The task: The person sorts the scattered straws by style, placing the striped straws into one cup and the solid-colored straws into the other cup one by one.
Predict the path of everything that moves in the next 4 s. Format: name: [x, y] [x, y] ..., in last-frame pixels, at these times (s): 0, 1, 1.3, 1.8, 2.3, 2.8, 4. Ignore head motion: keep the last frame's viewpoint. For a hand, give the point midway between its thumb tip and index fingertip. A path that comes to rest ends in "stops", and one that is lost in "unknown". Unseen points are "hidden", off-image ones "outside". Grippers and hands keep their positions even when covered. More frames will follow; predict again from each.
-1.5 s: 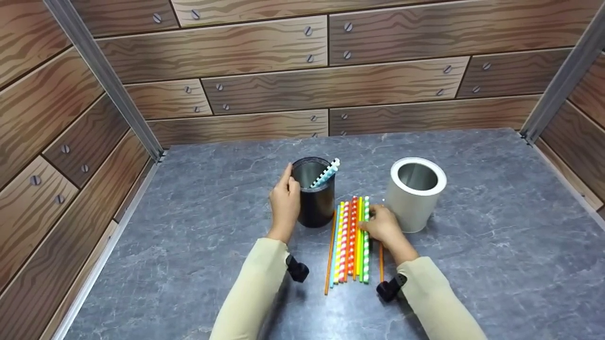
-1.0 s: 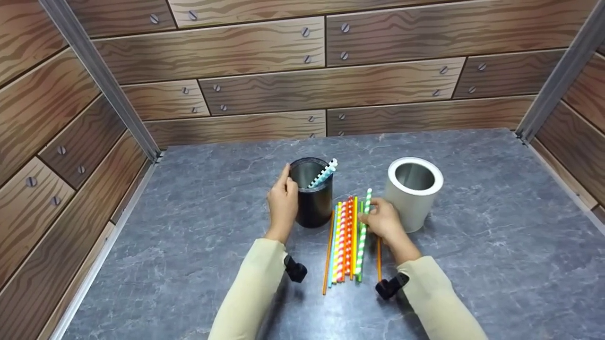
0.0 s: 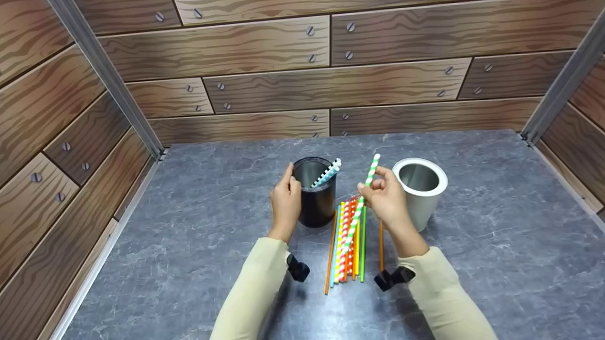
green and white striped straw: [361, 203] [367, 166] [368, 162] [361, 165] [352, 168] [342, 172] [321, 179]
right hand: [372, 182] [384, 156] [385, 156] [378, 161] [367, 166] [355, 170] [368, 184]

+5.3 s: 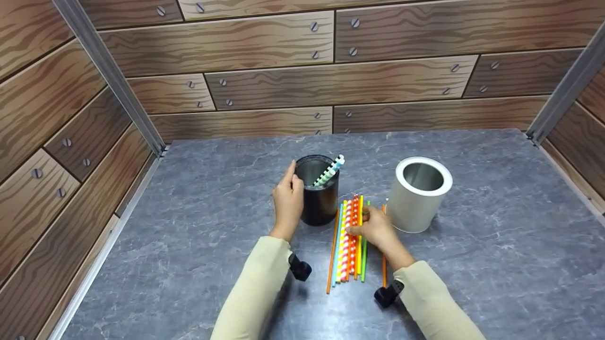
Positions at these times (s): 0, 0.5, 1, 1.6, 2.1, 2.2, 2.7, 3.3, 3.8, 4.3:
red and white striped straw: [354, 235] [353, 233] [359, 231] [363, 226] [363, 216] [363, 213] [366, 196] [371, 167] [370, 163] [361, 164]
right hand: [362, 222] [358, 225] [364, 221] [370, 216] [372, 206] [372, 204] [376, 190] [379, 168] [376, 167] [368, 169]

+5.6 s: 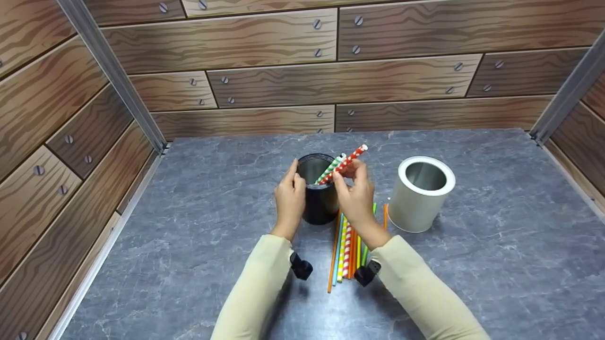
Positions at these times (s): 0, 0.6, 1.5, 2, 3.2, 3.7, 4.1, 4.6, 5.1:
red and white striped straw: [342, 165] [332, 175] stops
right hand: [348, 173] [352, 178] [359, 203] [359, 213] [351, 224] [346, 223] [348, 221] [354, 218] [358, 213]

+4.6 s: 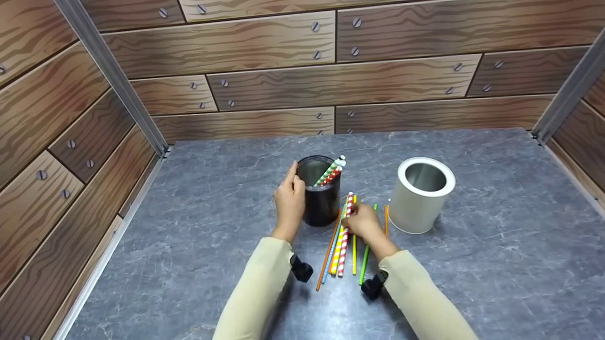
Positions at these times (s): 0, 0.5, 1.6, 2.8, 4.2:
pink and white striped straw: [345, 234] [349, 232] [356, 213] [371, 172] [329, 178]
right hand: [354, 220] [358, 215] [367, 195] [388, 169] [348, 185]

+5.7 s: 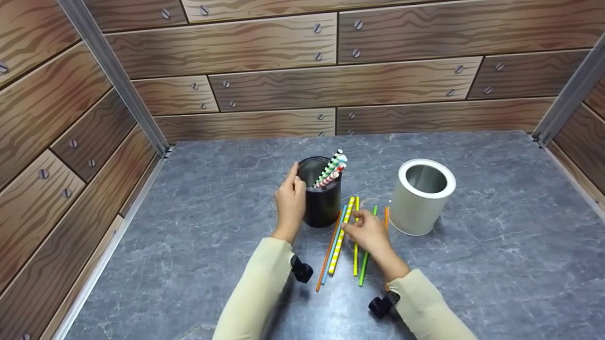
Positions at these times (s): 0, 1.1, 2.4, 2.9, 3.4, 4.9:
yellow and white striped straw: [342, 236] [336, 232] [343, 228] [346, 218] [352, 208] [384, 175]
right hand: [355, 223] [344, 228] [352, 218] [355, 209] [362, 199] [391, 178]

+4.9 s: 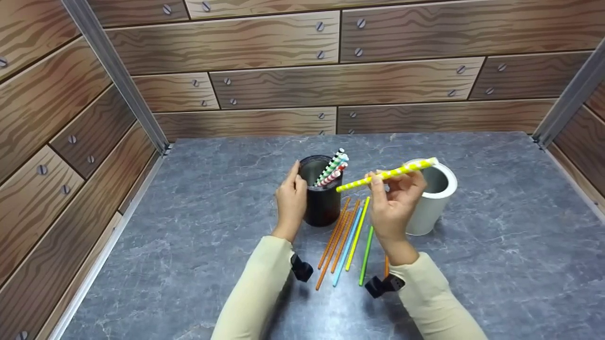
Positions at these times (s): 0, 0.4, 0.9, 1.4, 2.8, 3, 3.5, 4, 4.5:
yellow and white striped straw: [387, 175] [381, 169] [374, 170] [365, 169] [337, 175] stops
left hand: [306, 173] [307, 173] [307, 173] [307, 173] [307, 173] [307, 173] [307, 174] [303, 165] [332, 198]
right hand: [393, 177] [389, 173] [382, 174] [370, 173] [345, 180] [350, 181] [382, 181] [418, 178] [454, 175]

